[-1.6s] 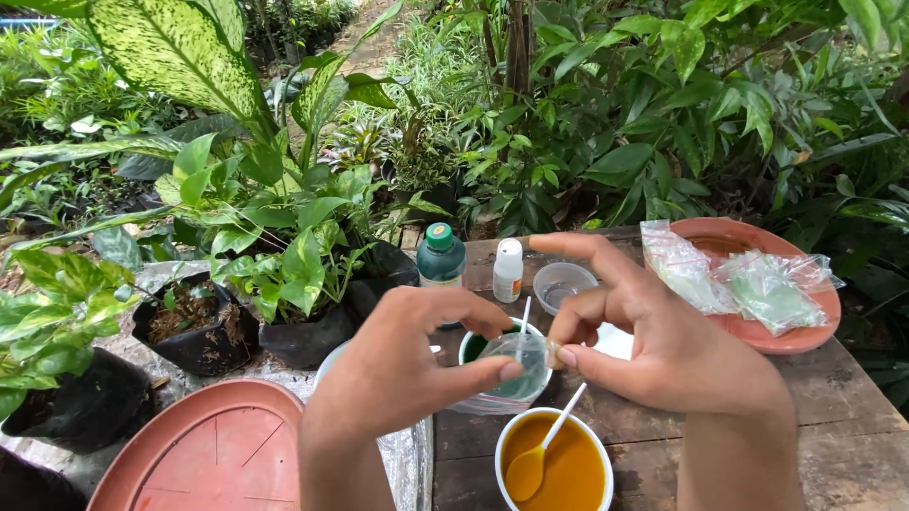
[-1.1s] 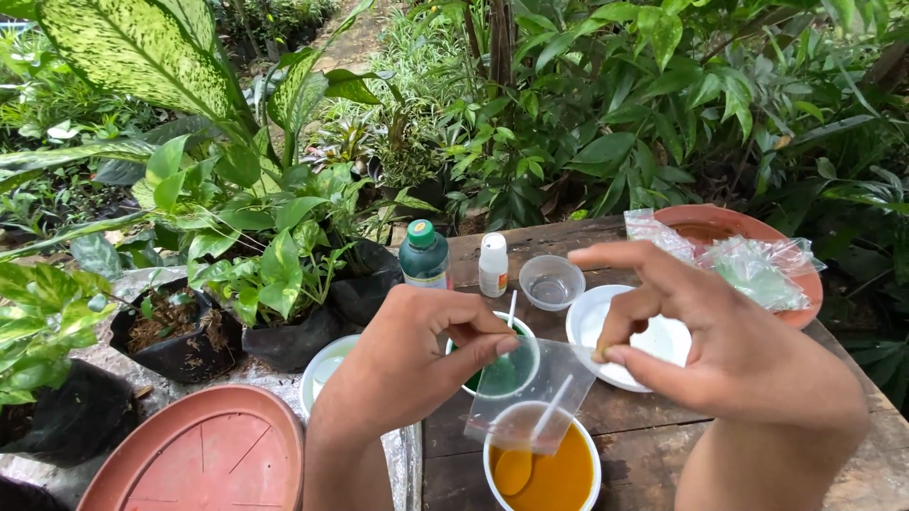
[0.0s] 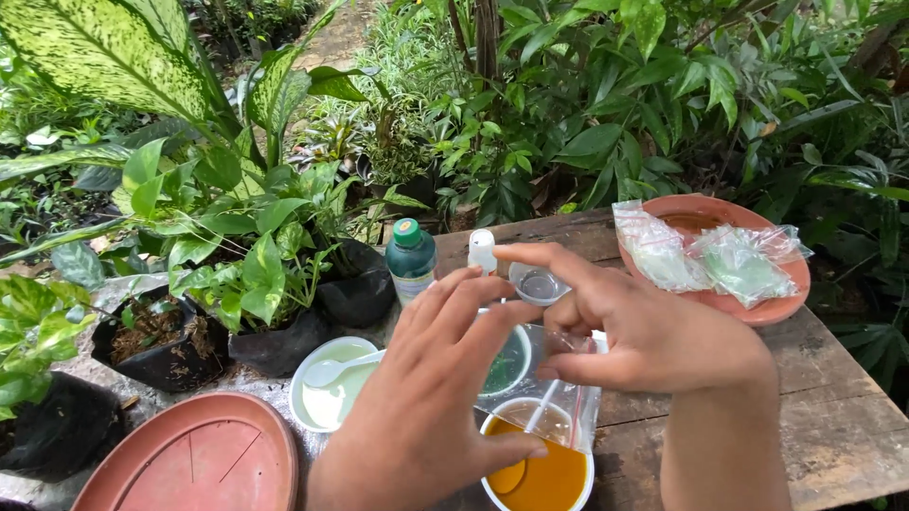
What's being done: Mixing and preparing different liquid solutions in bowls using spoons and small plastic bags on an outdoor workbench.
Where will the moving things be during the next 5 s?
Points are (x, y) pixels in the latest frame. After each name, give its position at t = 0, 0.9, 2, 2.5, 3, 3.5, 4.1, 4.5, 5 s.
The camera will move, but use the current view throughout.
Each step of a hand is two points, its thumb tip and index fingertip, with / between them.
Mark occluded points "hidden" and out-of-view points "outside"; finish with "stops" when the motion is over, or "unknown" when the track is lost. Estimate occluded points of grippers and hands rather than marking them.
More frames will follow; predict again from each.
small clear zip bag: (547, 383) (564, 354) (538, 333) (542, 333) (539, 337) (544, 342) (511, 323) (472, 299) (462, 314)
left hand: (540, 456)/(536, 317) (614, 438)/(544, 286) (585, 394)/(541, 281) (581, 398)/(543, 274) (574, 400)/(541, 292) (577, 404)/(546, 292) (550, 382)/(521, 284) (499, 345)/(468, 277) (499, 354)/(469, 287)
right hand: (537, 370)/(489, 256) (561, 343)/(543, 195) (558, 324)/(554, 191) (562, 319)/(557, 187) (559, 319)/(554, 192) (548, 293)/(544, 198) (545, 308)/(565, 200) (500, 361)/(487, 342) (487, 380)/(479, 365)

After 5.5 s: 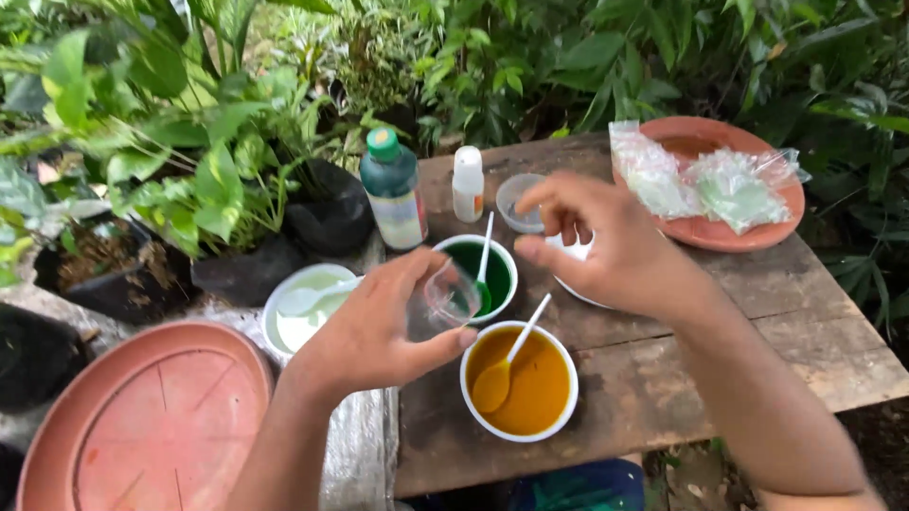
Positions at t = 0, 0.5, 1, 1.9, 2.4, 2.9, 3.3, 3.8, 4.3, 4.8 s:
small clear zip bag: (445, 298) (464, 346) (456, 341) (463, 355) stops
white plastic spoon: (510, 356) (510, 356) (511, 345) (526, 327) (539, 318) (510, 313) (496, 321) (492, 328) (498, 325) (535, 304)
left hand: (473, 331)/(448, 291) (486, 384)/(454, 341) (490, 372)/(452, 334) (495, 396)/(454, 346) (496, 382)/(464, 350) stops
right hand: (520, 244)/(518, 217) (539, 328)/(532, 311) (530, 314)/(517, 314) (551, 268)/(545, 297) (569, 249)/(561, 276) (571, 262)/(552, 281) (553, 287)/(530, 294) (545, 302)/(523, 307) (553, 292)/(534, 303) (577, 235)/(571, 272)

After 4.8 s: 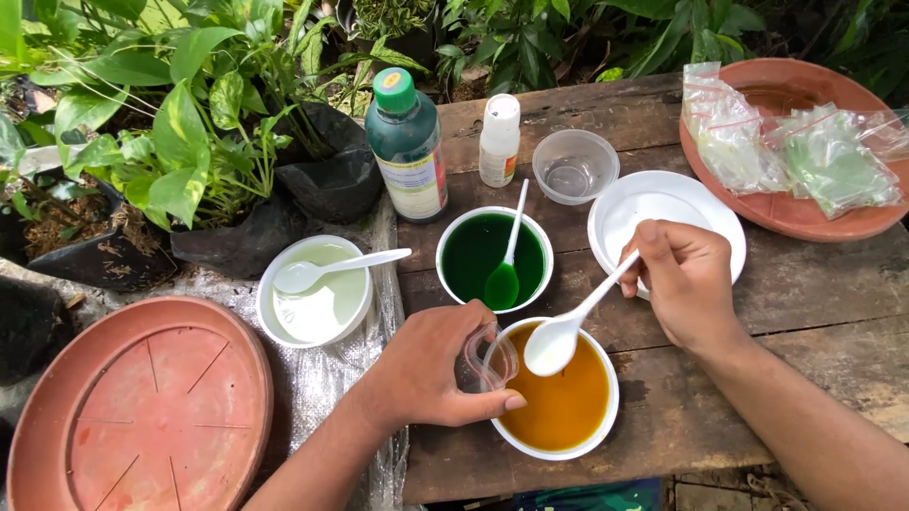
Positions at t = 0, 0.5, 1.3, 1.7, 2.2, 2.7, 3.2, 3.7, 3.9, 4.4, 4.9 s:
white plastic spoon: (579, 314) (560, 335) (567, 369) (578, 351) (552, 318) (529, 341) (521, 343) (540, 331) (580, 314) (558, 311) (559, 337)
right hand: (639, 223)/(622, 266) (593, 255)/(600, 293) (572, 285)/(588, 321) (595, 258)/(604, 295) (613, 245)/(605, 291) (588, 290)/(581, 313) (583, 304)/(569, 309) (603, 278)/(586, 296) (636, 229)/(626, 271) (604, 240)/(606, 286) (583, 264)/(595, 303)

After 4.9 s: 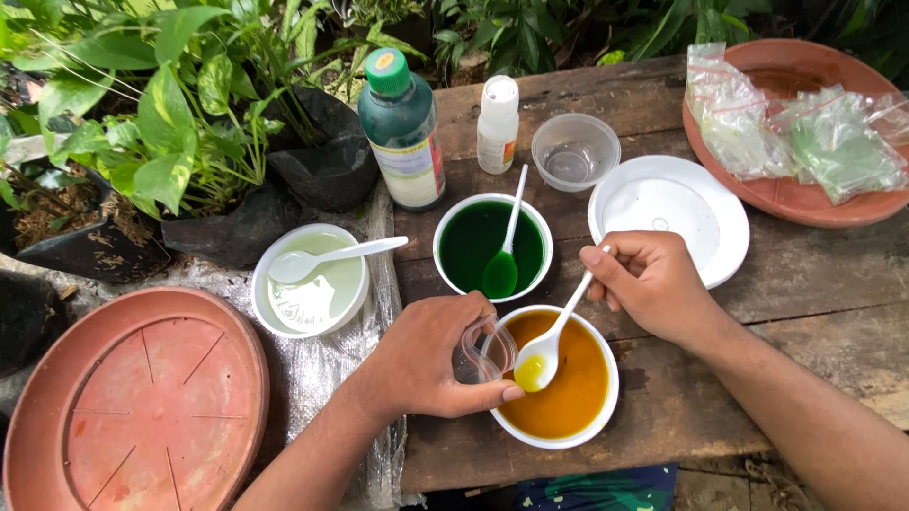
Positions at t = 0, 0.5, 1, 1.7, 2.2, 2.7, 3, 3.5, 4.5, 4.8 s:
white plastic spoon: (558, 326) (568, 353) (573, 354) (577, 348) (584, 339) (567, 311) (550, 318) (536, 326) (523, 340) (522, 328)
right hand: (583, 252)/(595, 292) (570, 278)/(588, 311) (573, 273)/(594, 309) (582, 262)/(602, 300) (598, 245)/(610, 287) (629, 223)/(615, 266) (612, 244)/(603, 289) (594, 272)/(592, 307) (574, 314)/(561, 308) (579, 309)/(558, 298)

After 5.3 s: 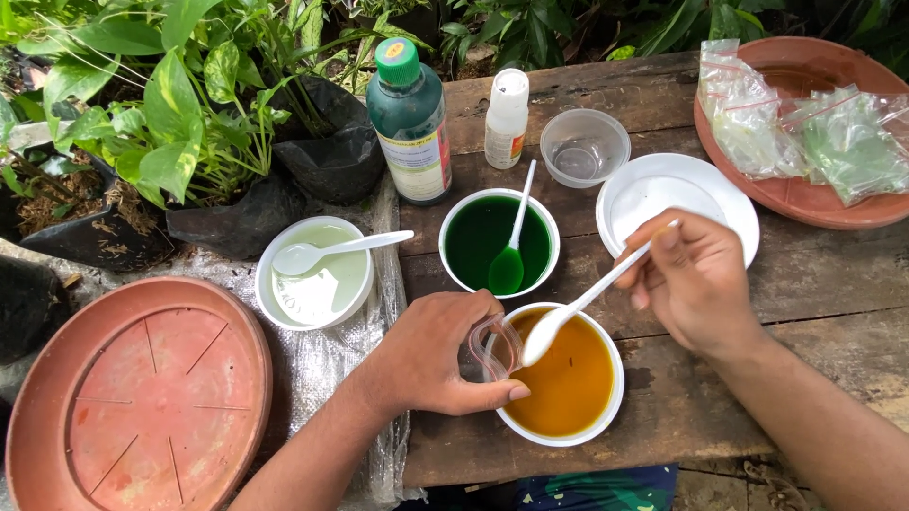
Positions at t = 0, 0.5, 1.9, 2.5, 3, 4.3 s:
white plastic spoon: (582, 301) (589, 310) (578, 357) (580, 351) (592, 309) (566, 302)
right hand: (656, 232)/(631, 247) (619, 232)/(621, 258) (580, 272)/(577, 307) (590, 258)/(584, 297) (660, 217)/(641, 248) (645, 246)/(620, 259)

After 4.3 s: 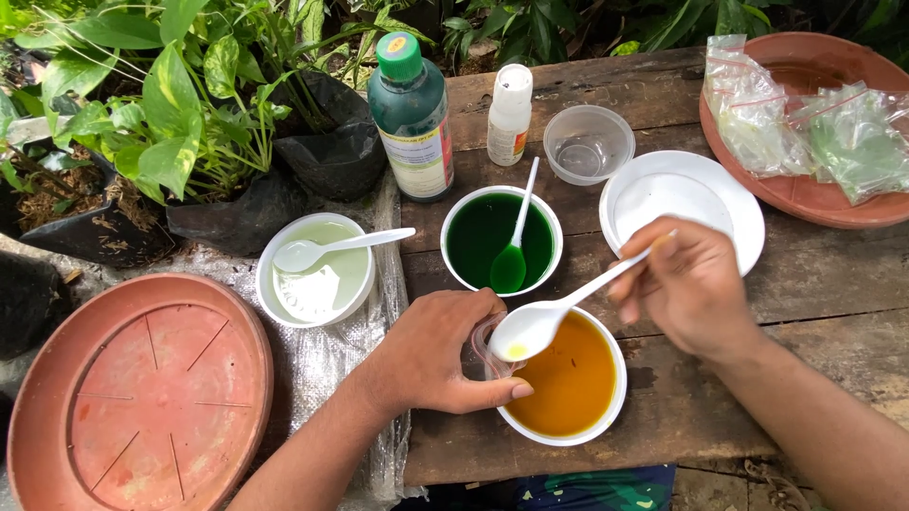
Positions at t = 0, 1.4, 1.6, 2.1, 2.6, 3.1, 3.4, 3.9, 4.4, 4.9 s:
white plastic spoon: (568, 301) (583, 307) (593, 311) (570, 306) (538, 325) (583, 303) (592, 311) (578, 309) (579, 311) (587, 312)
right hand: (649, 244)/(624, 258) (634, 214)/(611, 251) (645, 209)/(620, 248) (654, 235)/(622, 261) (605, 287)/(571, 300) (656, 216)/(621, 248) (637, 212)/(611, 251) (621, 222)/(596, 258) (624, 221)/(597, 257) (631, 215)/(605, 256)

